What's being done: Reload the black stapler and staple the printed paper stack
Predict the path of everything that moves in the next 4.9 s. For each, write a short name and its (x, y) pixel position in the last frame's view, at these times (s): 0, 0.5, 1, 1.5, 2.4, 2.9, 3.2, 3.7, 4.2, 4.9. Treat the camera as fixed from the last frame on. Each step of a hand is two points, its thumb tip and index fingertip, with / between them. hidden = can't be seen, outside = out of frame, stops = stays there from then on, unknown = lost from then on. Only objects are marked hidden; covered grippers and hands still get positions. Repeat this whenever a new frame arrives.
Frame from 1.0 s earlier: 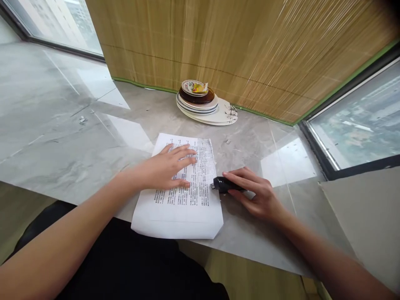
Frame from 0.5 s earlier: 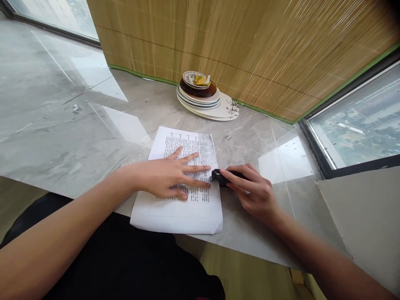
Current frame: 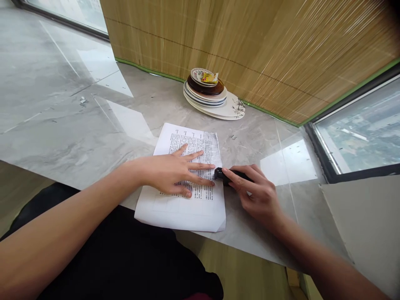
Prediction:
black stapler: (233, 177) (229, 177) (243, 176) (264, 153) (231, 174) (219, 165) (168, 149) (161, 150) (177, 155) (183, 143)
printed paper stack: (184, 178) (184, 178) (184, 178) (184, 178) (226, 200) (213, 187) (162, 171) (151, 173) (175, 184) (175, 184)
left hand: (192, 194)/(214, 187) (192, 193)/(213, 187) (189, 193)/(216, 180) (185, 145)/(191, 137) (162, 120)/(162, 122) (153, 112)/(154, 117) (142, 103)/(144, 107) (134, 98)/(137, 101) (160, 142)/(163, 138) (158, 145)/(161, 140)
right hand: (236, 180)/(222, 170) (238, 185)/(213, 172) (242, 183)/(235, 171) (259, 157)/(268, 162) (243, 165)/(240, 173) (205, 143)/(212, 131) (161, 130)/(164, 117) (152, 130)/(155, 119) (179, 128)/(176, 124) (190, 149)/(187, 140)

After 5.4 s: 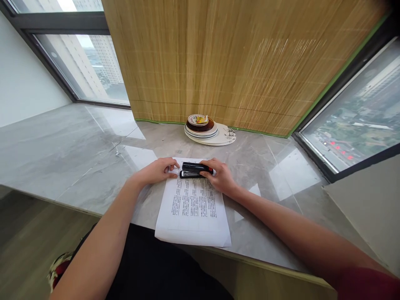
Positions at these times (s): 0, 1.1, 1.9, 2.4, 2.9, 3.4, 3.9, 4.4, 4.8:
small strip of staples: hidden hidden hidden (162, 157) (189, 170) (204, 163) (231, 157) stops
left hand: (176, 176)/(178, 171) (179, 178)/(176, 175) (173, 156)/(180, 165) (165, 155)/(170, 150) (191, 171)/(189, 165) (185, 154)/(180, 158) (172, 160)/(183, 154) (172, 158)/(174, 159) (175, 151)/(171, 158)
right hand: (202, 172)/(198, 166) (210, 163)/(221, 172) (199, 182)/(189, 183) (201, 168)/(203, 162) (194, 184)/(188, 178) (208, 163)/(204, 166) (231, 157)/(234, 158) (197, 173)/(196, 164) (200, 171)/(197, 163)

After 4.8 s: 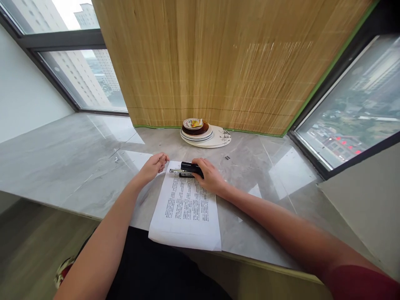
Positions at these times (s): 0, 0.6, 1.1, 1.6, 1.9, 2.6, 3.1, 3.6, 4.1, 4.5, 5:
black stapler: (191, 170) (192, 169) (192, 169) (193, 169) (192, 169) (194, 169) (193, 174) (205, 158) (200, 162) (195, 169) (219, 178)
printed paper stack: (187, 205) (187, 205) (187, 205) (187, 205) (187, 205) (187, 205) (187, 205) (187, 205) (187, 205) (187, 205) (215, 210)
small strip of staples: (167, 159) (170, 157) (176, 168) hidden hidden hidden hidden hidden hidden hidden hidden
left hand: (171, 154)/(168, 161) (172, 159)/(175, 157) (179, 170)/(181, 170) (180, 171)/(183, 169) (180, 172)/(182, 171) (173, 172)/(174, 170) (186, 175)/(184, 168) (185, 174)/(183, 174) (185, 175)/(182, 176) (177, 166)/(173, 170) (168, 160)/(164, 165)
right hand: (195, 173)/(192, 165) (196, 172)/(192, 165) (196, 173)/(192, 165) (196, 173)/(192, 165) (196, 173)/(192, 165) (196, 172)/(191, 164) (194, 176)/(189, 168) (207, 160)/(207, 151) (203, 165)/(200, 156) (197, 171)/(193, 163) (222, 182)/(220, 172)

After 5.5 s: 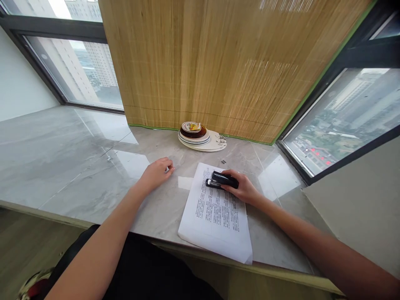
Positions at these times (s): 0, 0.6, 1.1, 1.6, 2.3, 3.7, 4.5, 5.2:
black stapler: (222, 181) (202, 178) (243, 188) (239, 204) (235, 195) (229, 196) (244, 178) (205, 183)
printed paper stack: (216, 212) (198, 208) (192, 202) (191, 199) (193, 202) (193, 202) (193, 202) (212, 209)
left hand: (174, 168)/(171, 172) (187, 187)/(192, 174) (205, 208)/(210, 187) (205, 201)/(209, 183) (207, 219)/(222, 208) (208, 219)/(222, 207) (206, 221)/(219, 199) (154, 146)/(161, 151)
right hand: (222, 185)/(221, 175) (202, 182)/(199, 174) (242, 190)/(238, 181) (238, 209)/(228, 199) (234, 198)/(226, 184) (232, 198)/(218, 190) (246, 178)/(242, 168) (205, 185)/(203, 174)

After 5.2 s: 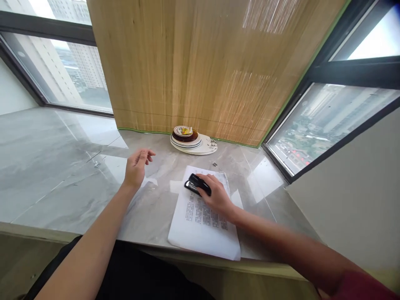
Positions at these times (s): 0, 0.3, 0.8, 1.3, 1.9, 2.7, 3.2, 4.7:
black stapler: (198, 186) (209, 189) (153, 182) (155, 184) (170, 185) (168, 183) (195, 176) (189, 183)
printed paper stack: (205, 212) (214, 215) (155, 205) (154, 209) (188, 207) stops
left hand: (146, 150)/(154, 156) (138, 148)/(146, 154) (125, 144)/(132, 151) (119, 145)/(125, 151) (150, 165)/(154, 162) (155, 171)/(161, 170) (172, 193)/(176, 179) (173, 189)/(172, 185)
right hand: (198, 188)/(195, 177) (212, 174)/(212, 168) (150, 171)/(158, 159) (155, 175)/(161, 161) (177, 169)/(176, 168) (170, 189)/(171, 184) (196, 182)/(196, 173) (206, 178)/(214, 187)

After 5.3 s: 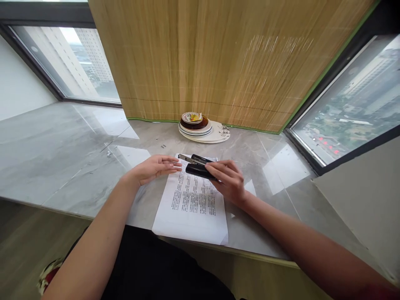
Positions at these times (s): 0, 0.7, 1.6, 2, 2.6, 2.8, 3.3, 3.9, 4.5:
black stapler: (201, 167) (202, 168) (200, 174) (199, 175) (199, 174) stops
small strip of staples: (164, 147) (164, 147) (164, 147) (164, 147) (164, 147) hidden hidden hidden (173, 157)
small strip of staples: hidden (179, 160) (181, 160) (187, 169) (197, 182) (212, 160) (226, 157) stops
left hand: (177, 165)/(181, 162) (175, 162)/(183, 161) (179, 161)/(182, 162) (185, 169)/(189, 170) (198, 183)/(199, 186) (181, 153)/(182, 152) (163, 154)/(168, 148) (159, 154)/(162, 155) (174, 152)/(173, 160)
right hand: (209, 174)/(203, 170) (212, 172)/(202, 170) (201, 178)/(201, 169) (199, 176)/(201, 161) (205, 189)/(197, 193) (217, 164)/(213, 165) (228, 154)/(227, 155) (216, 160)/(211, 156) (205, 180)/(203, 173)

